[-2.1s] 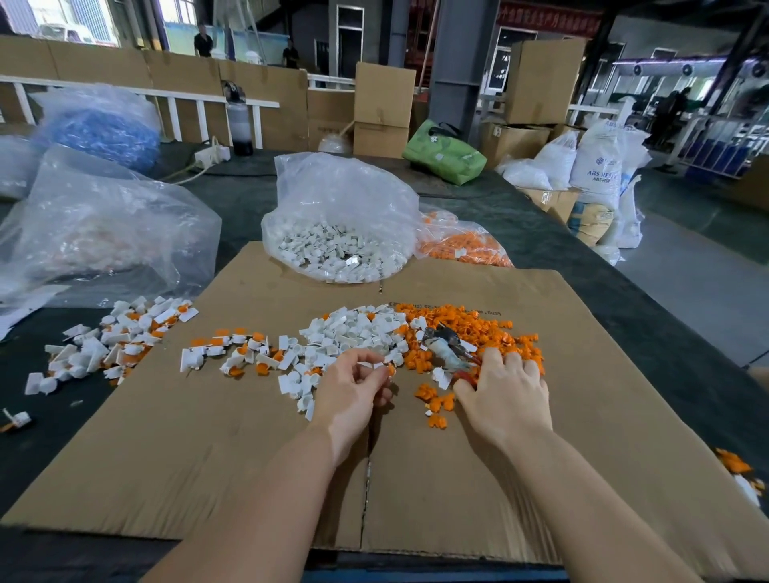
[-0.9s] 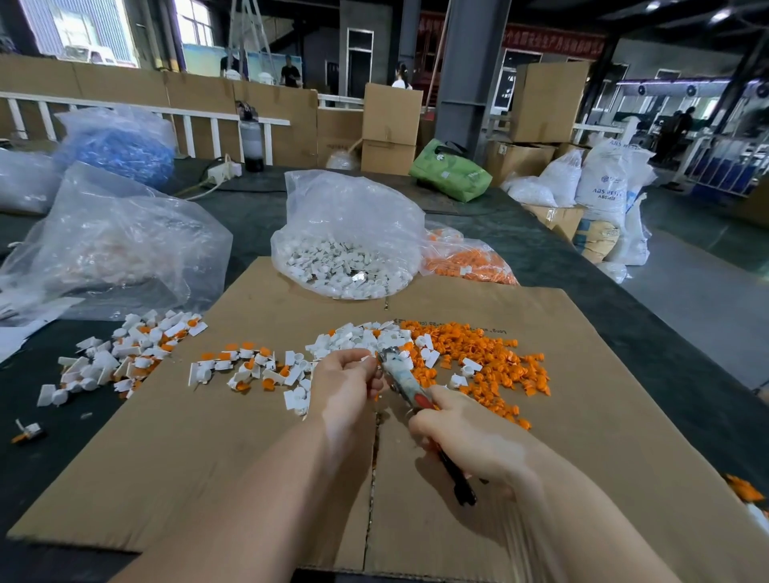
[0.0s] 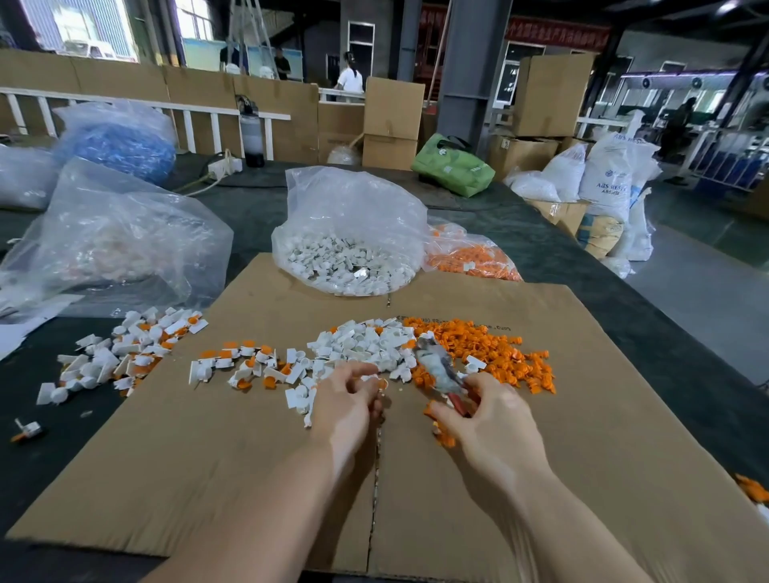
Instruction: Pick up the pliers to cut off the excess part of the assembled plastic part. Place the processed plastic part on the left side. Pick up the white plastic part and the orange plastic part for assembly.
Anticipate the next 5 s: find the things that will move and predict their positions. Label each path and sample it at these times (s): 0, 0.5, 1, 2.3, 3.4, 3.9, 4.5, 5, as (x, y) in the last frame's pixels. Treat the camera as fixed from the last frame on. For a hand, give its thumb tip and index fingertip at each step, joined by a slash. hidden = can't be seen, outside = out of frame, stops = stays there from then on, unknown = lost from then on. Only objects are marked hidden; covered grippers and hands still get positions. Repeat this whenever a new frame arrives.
pliers with red and black handles: (455, 394) (471, 375) (470, 385) stops
assembled white and orange plastic part: (380, 383) (394, 395) (397, 401) (391, 397) hidden (283, 401) stops
small white plastic part: hidden hidden hidden hidden (336, 412) (394, 395) (391, 395) (397, 402)
small orange plastic part: hidden hidden hidden hidden (420, 406) (411, 398) (405, 397) (405, 408)
left hand: (372, 378)/(379, 367) (383, 382)/(401, 377) (409, 410)/(411, 385) (400, 405)/(401, 377) (354, 406)/(341, 401) (403, 393)/(408, 386) (396, 398)/(396, 392) (401, 402)/(405, 409)
right hand: (432, 397)/(460, 373) (428, 398)/(429, 369) (413, 412)/(407, 402) (426, 415)/(433, 402) (424, 398)/(422, 386) (421, 403)/(411, 390) (409, 399)/(409, 401) (405, 407)/(414, 421)

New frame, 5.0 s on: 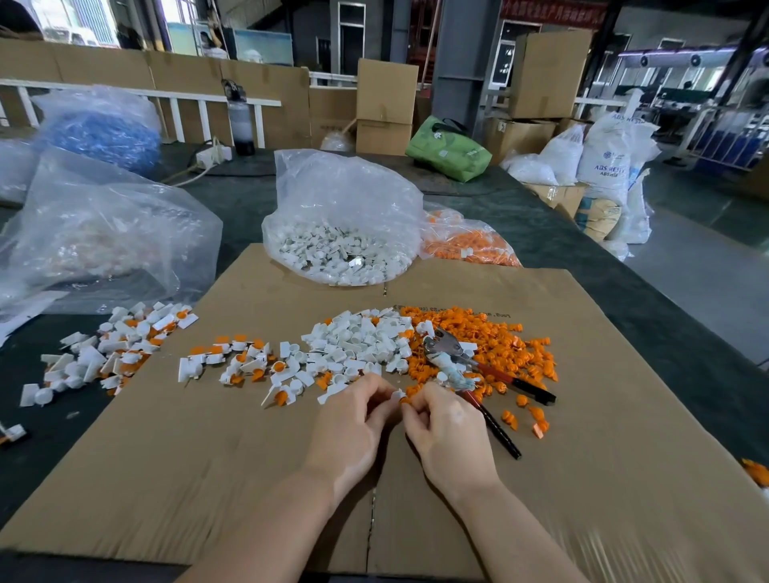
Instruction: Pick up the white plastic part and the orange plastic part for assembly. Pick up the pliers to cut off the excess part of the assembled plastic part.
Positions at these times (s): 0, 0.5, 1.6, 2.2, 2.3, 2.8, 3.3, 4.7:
pliers with red and black handles: (470, 376) (470, 376) (470, 376) (470, 376) (470, 376) (470, 376) (466, 378) (419, 380)
small white plastic part: (395, 394) (389, 388) (386, 387) (388, 388) (388, 389) (388, 388) (388, 381) (359, 336)
small orange plastic part: (404, 400) (399, 397) (398, 395) (400, 395) (400, 395) (399, 394) (399, 386) (367, 335)
left hand: (399, 394)/(403, 402) (391, 387)/(396, 389) (392, 388)/(390, 383) (394, 392)/(396, 392) (395, 392)/(395, 390) (391, 389)/(387, 385) (394, 379)/(390, 383) (362, 341)/(359, 342)
right hand: (403, 399)/(414, 413) (396, 402)/(396, 376) (397, 402)/(404, 407) (398, 402)/(392, 383) (399, 403)/(394, 381) (402, 398)/(402, 379) (464, 386)/(490, 370) (400, 377)/(412, 393)

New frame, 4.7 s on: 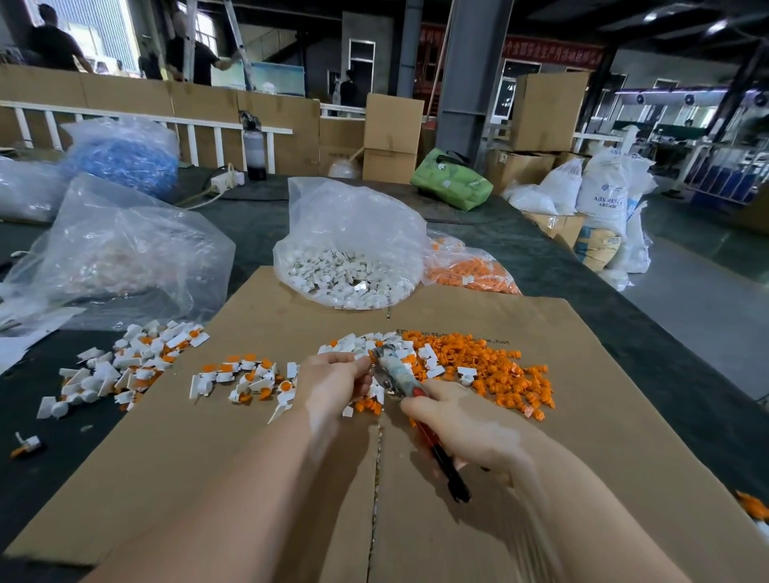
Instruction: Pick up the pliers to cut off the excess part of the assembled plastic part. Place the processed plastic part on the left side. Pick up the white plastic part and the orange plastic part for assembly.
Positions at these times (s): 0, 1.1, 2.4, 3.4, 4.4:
pliers with red and black handles: (421, 403) (459, 392) (467, 399) stops
small white plastic part: (364, 358) (386, 401) (393, 414) hidden hidden
small orange plastic part: (371, 358) (389, 413) (391, 422) hidden hidden
left hand: (366, 364)/(364, 364) (385, 395)/(389, 395) (402, 420)/(404, 398) (276, 382)/(282, 366) (367, 399)/(375, 379)
right hand: (402, 399)/(414, 415) (442, 410)/(474, 380) (399, 429)/(401, 428) (416, 416)/(413, 419) (408, 449)/(406, 429)

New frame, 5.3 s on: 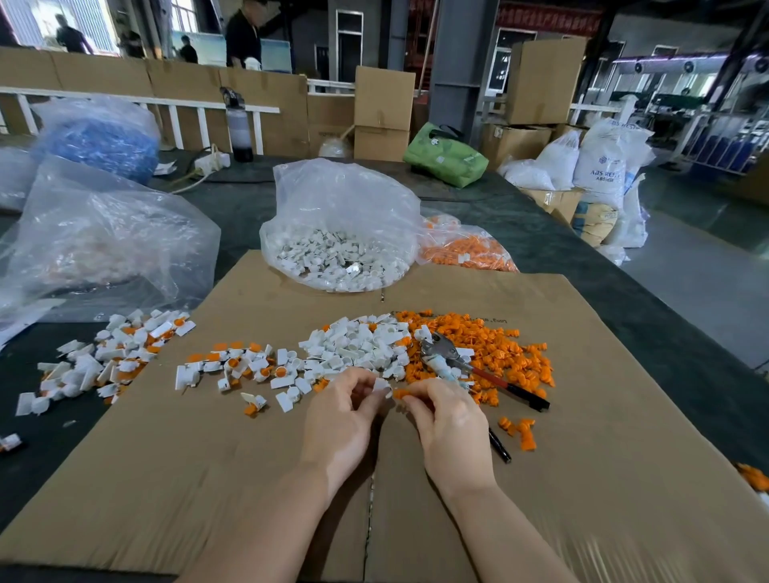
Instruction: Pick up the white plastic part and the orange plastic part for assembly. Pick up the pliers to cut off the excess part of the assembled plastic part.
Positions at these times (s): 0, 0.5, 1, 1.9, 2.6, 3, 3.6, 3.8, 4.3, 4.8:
pliers with red and black handles: (465, 381) (465, 381) (465, 381) (465, 381) (460, 379) (432, 375) (408, 385) (410, 384) (418, 394) (436, 389)
small white plastic part: (381, 386) (390, 392) (383, 388) (383, 391) (380, 383) (370, 356) (353, 346) (353, 346) (359, 361) (352, 365)
small orange plastic part: (399, 393) (397, 400) (393, 395) (394, 397) (391, 389) (380, 358) (361, 347) (362, 347) (368, 362) (360, 365)
left hand: (384, 383)/(386, 384) (389, 395)/(392, 394) (382, 390)/(387, 389) (390, 392)/(392, 385) (390, 383)/(387, 376) (376, 360)/(372, 353) (358, 349)/(357, 343) (359, 349)/(356, 345) (366, 363)/(364, 357) (355, 360)/(353, 355)
right hand: (406, 395)/(403, 393) (400, 408)/(413, 420) (390, 405)/(398, 406) (397, 405)/(386, 382) (452, 384)/(479, 369) (426, 370)/(439, 393) (403, 388)/(403, 409) (397, 377)/(407, 400) (393, 383)/(416, 403) (411, 383)/(423, 374)

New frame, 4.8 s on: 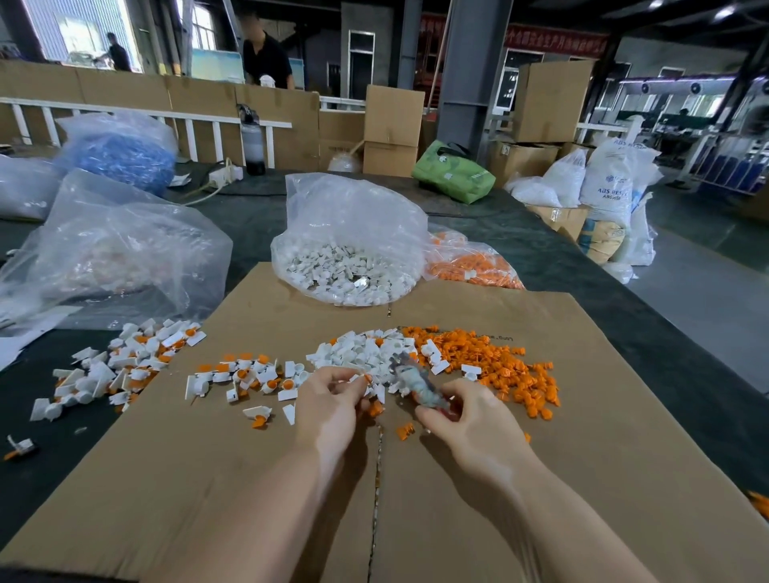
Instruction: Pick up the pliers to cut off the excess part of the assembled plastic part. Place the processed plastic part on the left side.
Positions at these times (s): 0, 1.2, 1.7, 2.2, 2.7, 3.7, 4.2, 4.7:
pliers with red and black handles: (441, 406) (464, 395) stops
small white plastic part: (358, 380) (392, 406) (392, 406) (392, 417) (395, 409) (392, 409) (378, 394) hidden
small orange plastic part: (367, 380) (395, 416) (393, 415) (397, 420) (396, 416) (393, 416) (371, 389) hidden
left hand: (361, 375)/(360, 370) (399, 414)/(402, 391) (401, 416)/(406, 393) (400, 423)/(417, 406) (398, 419)/(409, 394) (397, 419)/(406, 398) (373, 391)/(382, 376) (280, 368)/(283, 350)
right hand: (416, 400)/(429, 391) (403, 420)/(399, 418) (404, 417)/(398, 410) (403, 417)/(395, 419) (415, 412)/(401, 403) (407, 421)/(397, 415) (409, 417)/(403, 408) (409, 422)/(402, 419)

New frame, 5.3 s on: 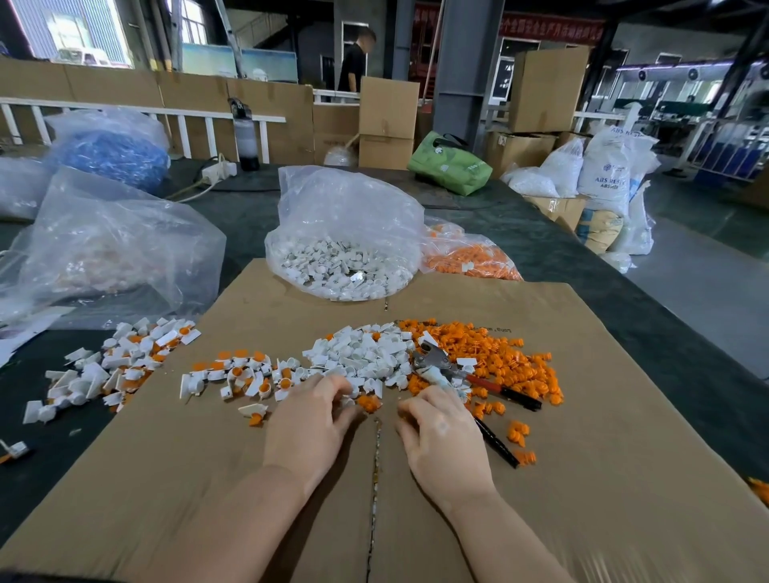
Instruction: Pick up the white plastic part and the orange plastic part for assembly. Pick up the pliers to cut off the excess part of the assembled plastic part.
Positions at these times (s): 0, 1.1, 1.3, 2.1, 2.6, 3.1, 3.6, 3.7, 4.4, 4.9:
pliers with red and black handles: (463, 387) (463, 387) (463, 387) (463, 387) (463, 387) (463, 387) (463, 387) (463, 387) (456, 388) (427, 392)
small white plastic part: (345, 400) (389, 402) (394, 399) (387, 395) (398, 406) (388, 399) (386, 397) (384, 394) (380, 381) (366, 352)
small orange plastic part: hidden (410, 404) (410, 403) (400, 400) (405, 412) (396, 404) (398, 403) (397, 401) (392, 386) (374, 352)
left hand: (361, 393)/(354, 381) (396, 409)/(391, 389) (401, 402)/(394, 390) (393, 396)/(393, 394) (399, 402)/(405, 408) (384, 394)/(396, 390) (395, 396)/(395, 393) (394, 393)/(391, 392) (388, 380)/(388, 384) (370, 356)/(374, 359)
right hand: (401, 423)/(402, 415) (417, 399)/(413, 400) (414, 396)/(413, 401) (402, 404)/(413, 415) (403, 415)/(414, 427) (397, 409)/(392, 383) (398, 409)/(391, 388) (401, 408)/(401, 383) (445, 379)/(464, 377) (415, 394)/(426, 416)

